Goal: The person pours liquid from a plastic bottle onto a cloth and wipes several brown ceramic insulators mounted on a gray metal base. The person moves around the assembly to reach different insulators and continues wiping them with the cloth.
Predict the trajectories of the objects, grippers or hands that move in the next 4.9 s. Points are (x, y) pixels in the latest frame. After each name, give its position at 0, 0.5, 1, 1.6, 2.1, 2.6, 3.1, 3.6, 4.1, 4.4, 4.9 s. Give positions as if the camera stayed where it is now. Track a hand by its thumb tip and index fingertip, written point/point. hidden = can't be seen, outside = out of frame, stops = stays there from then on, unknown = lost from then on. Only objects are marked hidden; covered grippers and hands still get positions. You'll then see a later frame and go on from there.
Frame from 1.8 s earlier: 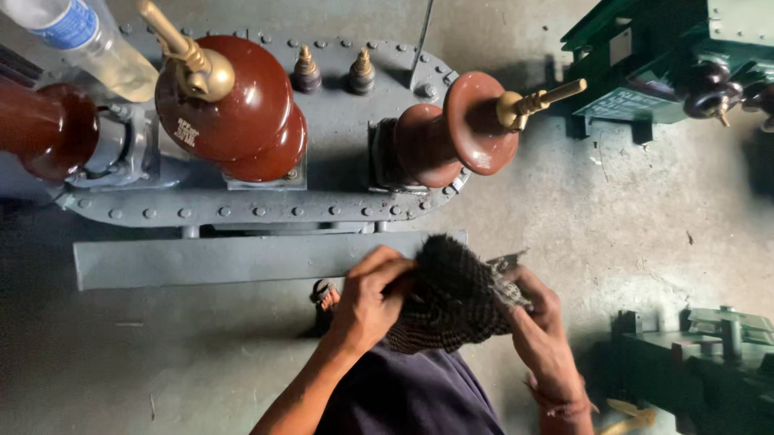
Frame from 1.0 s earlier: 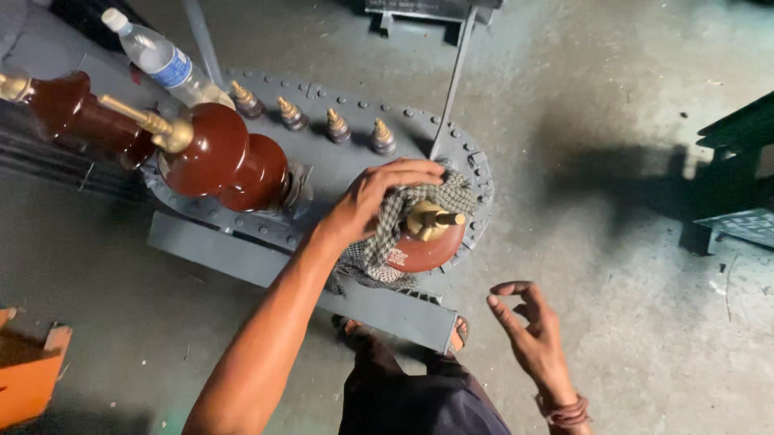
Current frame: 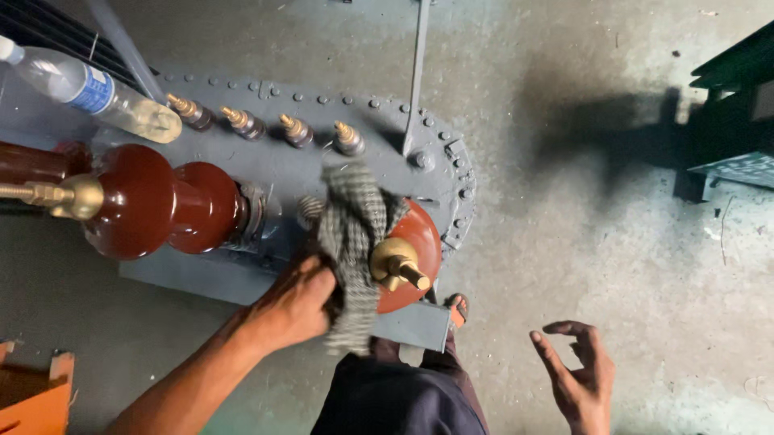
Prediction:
black-and-white checkered cloth: (353, 248) (426, 328) (450, 210) (475, 214) (461, 306) (412, 297) (486, 253) (430, 164) (415, 294) (502, 229) (440, 166)
left hand: (362, 279)/(378, 222) (445, 359)/(449, 326) (354, 301)/(340, 272) (339, 218)/(351, 185) (387, 213)/(407, 186) (390, 219)/(414, 192) (374, 226)/(397, 198) (364, 214)/(367, 165) (371, 219)/(390, 183) (315, 264)/(336, 241) (292, 309)/(301, 292)
right hand: (531, 323)/(552, 313) (431, 344)/(433, 317) (431, 220)/(435, 185) (447, 231)/(447, 211) (443, 271)/(439, 239) (464, 288)/(473, 259) (468, 262)/(470, 238) (426, 175)/(427, 148) (423, 276)/(436, 256) (499, 242)/(505, 221) (464, 137)/(462, 125)

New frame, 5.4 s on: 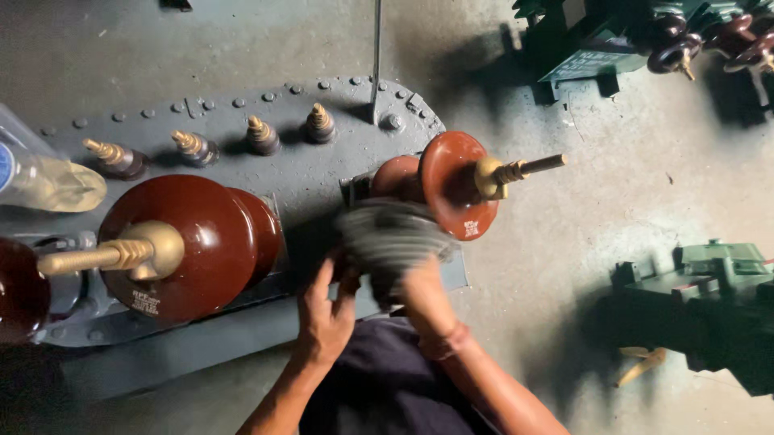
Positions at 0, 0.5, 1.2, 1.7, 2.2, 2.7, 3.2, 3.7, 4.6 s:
black-and-white checkered cloth: (393, 239) (445, 236) (417, 265) (402, 254) (372, 196) (389, 319) (407, 289) (403, 291) (404, 318)
left hand: (344, 283)/(346, 265) (441, 253)/(431, 209) (414, 191)/(421, 123) (393, 225)/(398, 140) (405, 168)/(465, 166) (440, 253)/(454, 228) (405, 186)/(387, 147) (415, 170)/(414, 140) (415, 226)/(399, 190)
right hand: (401, 251)/(392, 225) (426, 292)/(411, 272) (410, 285)/(390, 279) (385, 311)/(366, 321) (340, 229)/(314, 240) (432, 337)/(427, 328) (420, 281)/(407, 264) (404, 290)/(399, 278) (424, 343)/(410, 315)

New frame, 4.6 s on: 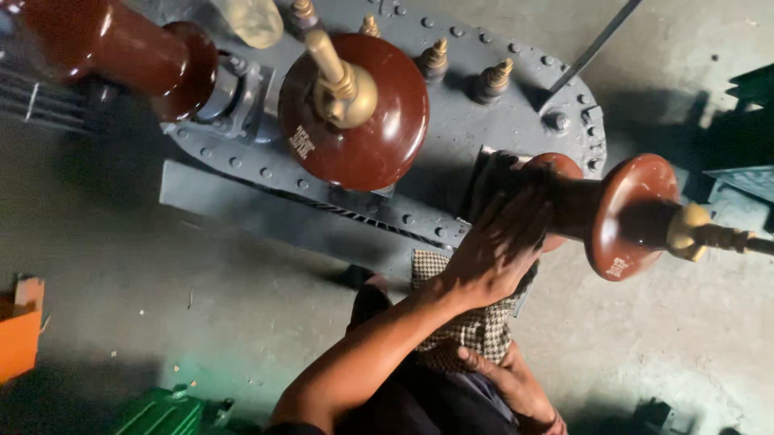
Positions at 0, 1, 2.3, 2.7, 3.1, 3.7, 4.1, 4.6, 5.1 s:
black-and-white checkered cloth: (466, 317) (553, 317) (510, 286) (554, 313) (594, 278) (594, 220) (651, 240) (652, 247) (598, 219)
left hand: (536, 241)/(551, 197) (548, 198)/(519, 156) (553, 237)/(591, 140) (613, 267)/(595, 166) (555, 207)/(518, 197) (493, 204)/(441, 215) (555, 196)/(525, 179) (564, 235)/(538, 215) (584, 188)/(493, 170)
right hand: (468, 351)/(465, 316) (559, 340)/(541, 319) (542, 311)/(530, 276) (590, 343)/(572, 336) (608, 296)/(592, 292) (649, 175)/(627, 155) (658, 179)/(648, 169) (663, 213)/(643, 177) (645, 179)/(631, 161)

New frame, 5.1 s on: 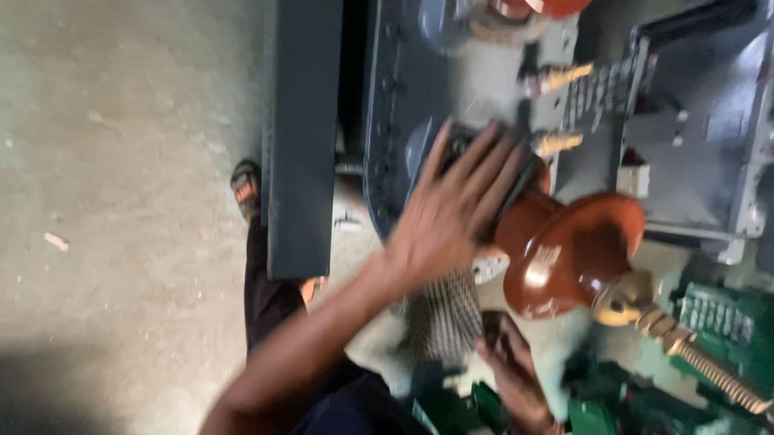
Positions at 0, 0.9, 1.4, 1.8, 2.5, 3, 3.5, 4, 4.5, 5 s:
black-and-white checkered cloth: (445, 308) (369, 271) (398, 277) (405, 373) (384, 254) (388, 251) (398, 253) (365, 296) (400, 336) (456, 252)
left hand: (507, 261)/(510, 161) (489, 209)/(488, 199) (506, 180)/(495, 172) (436, 350)/(429, 339) (373, 359)/(402, 345) (355, 218)/(378, 212) (605, 216)/(609, 230) (593, 231)/(591, 223) (590, 232)/(582, 224) (574, 213)/(565, 205)
right hand: (478, 336)/(481, 321) (348, 322)/(359, 300) (374, 328)/(378, 305) (335, 381)/(355, 351) (320, 308)/(359, 296) (435, 276)/(479, 288) (497, 259)/(513, 272) (458, 237)/(459, 264) (403, 356)/(418, 345) (455, 228)/(447, 232)

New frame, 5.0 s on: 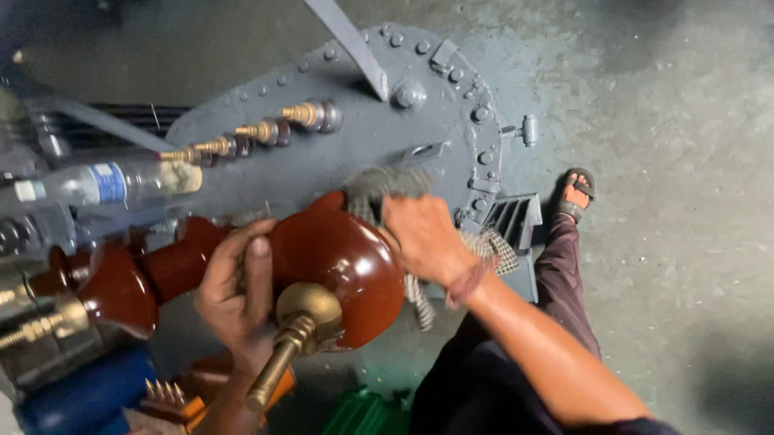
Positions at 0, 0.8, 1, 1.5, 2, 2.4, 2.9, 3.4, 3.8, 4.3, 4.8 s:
black-and-white checkered cloth: (405, 199) (367, 231) (418, 179) (456, 178) (350, 337) (343, 346) (451, 285) (334, 143) (436, 227) (374, 309) (344, 165)
left hand: (260, 244)/(268, 227) (254, 260)/(256, 245) (257, 260)/(261, 246) (260, 238)/(251, 216) (284, 335)/(257, 305) (290, 350)/(252, 300) (325, 273)/(271, 231) (268, 303)/(287, 237) (259, 197)/(352, 198) (309, 204)/(352, 205) (345, 261)/(342, 232)
right hand: (369, 237)/(386, 221) (290, 249)/(317, 219) (288, 230)/(310, 206) (305, 224)/(310, 214) (274, 313)/(296, 297) (364, 403)/(381, 322) (438, 267)/(462, 240) (289, 245)/(276, 214) (347, 295)/(365, 247) (367, 335)/(370, 297) (327, 190)/(345, 158)

